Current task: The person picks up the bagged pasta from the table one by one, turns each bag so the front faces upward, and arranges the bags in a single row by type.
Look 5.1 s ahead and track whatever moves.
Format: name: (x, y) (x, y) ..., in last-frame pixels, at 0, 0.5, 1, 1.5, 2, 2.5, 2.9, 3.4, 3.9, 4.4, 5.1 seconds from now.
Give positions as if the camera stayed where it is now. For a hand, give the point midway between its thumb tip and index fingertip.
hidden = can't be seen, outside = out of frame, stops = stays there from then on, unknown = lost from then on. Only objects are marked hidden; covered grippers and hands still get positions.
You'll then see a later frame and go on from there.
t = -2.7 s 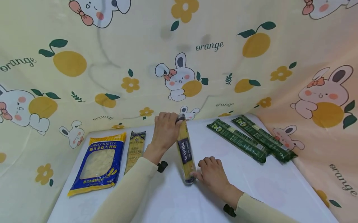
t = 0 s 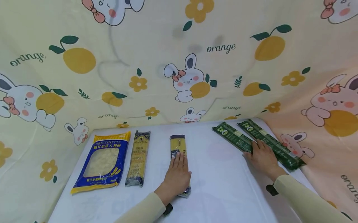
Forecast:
yellow spaghetti bag with navy label: (180, 165) (160, 156) (157, 155) stops
green Olivoila spaghetti bag: (242, 142) (242, 142) (241, 143) (242, 143) (218, 160) (208, 165) (198, 171) (195, 172) (193, 174) (197, 175) (198, 168)
left hand: (191, 165) (170, 157) (167, 157) unknown
right hand: (252, 147) (252, 148) (247, 146) (245, 148) (224, 167) (213, 176) (203, 183) (200, 185) (196, 186) (210, 187) (212, 192)

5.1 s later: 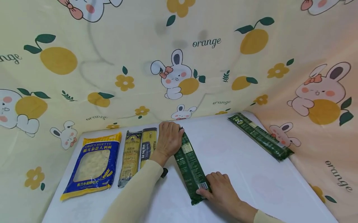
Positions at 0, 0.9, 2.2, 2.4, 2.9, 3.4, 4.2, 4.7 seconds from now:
green Olivoila spaghetti bag: (190, 165) (193, 160) (186, 158) (186, 158) (189, 161) (188, 160) (187, 164) (178, 159)
left hand: (184, 129) (187, 123) (179, 128) (177, 128) (175, 130) (176, 130) (195, 160) (186, 155)
right hand: (204, 188) (206, 182) (195, 178) (194, 179) (202, 180) (200, 178) (201, 178) (189, 172)

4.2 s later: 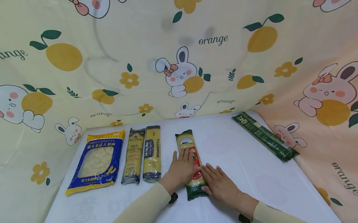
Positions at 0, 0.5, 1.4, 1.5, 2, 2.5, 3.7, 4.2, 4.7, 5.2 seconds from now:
green Olivoila spaghetti bag: (190, 163) (181, 157) (174, 152) stops
green Olivoila spaghetti bag: (265, 136) (265, 136) (265, 136) (265, 136) (265, 136) (264, 135) (232, 144) (200, 160) stops
left hand: (199, 159) (189, 154) (180, 148) stops
right hand: (204, 178) (193, 171) (185, 166) (187, 167) (236, 143) (264, 139) (234, 155) (204, 174) (205, 179) (204, 180)

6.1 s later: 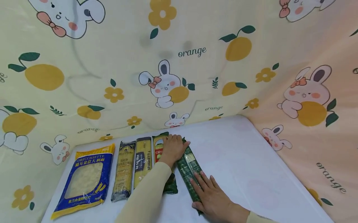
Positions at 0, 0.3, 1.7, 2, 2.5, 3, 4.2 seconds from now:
green Olivoila spaghetti bag: (190, 173) (190, 171) (186, 157) (186, 159) (182, 162) (181, 162) (193, 175)
left hand: (187, 141) (184, 138) (180, 127) (179, 128) (172, 130) (169, 132) (184, 146)
right hand: (194, 191) (199, 184) (201, 185) (199, 186) (198, 182) (195, 180) (206, 188)

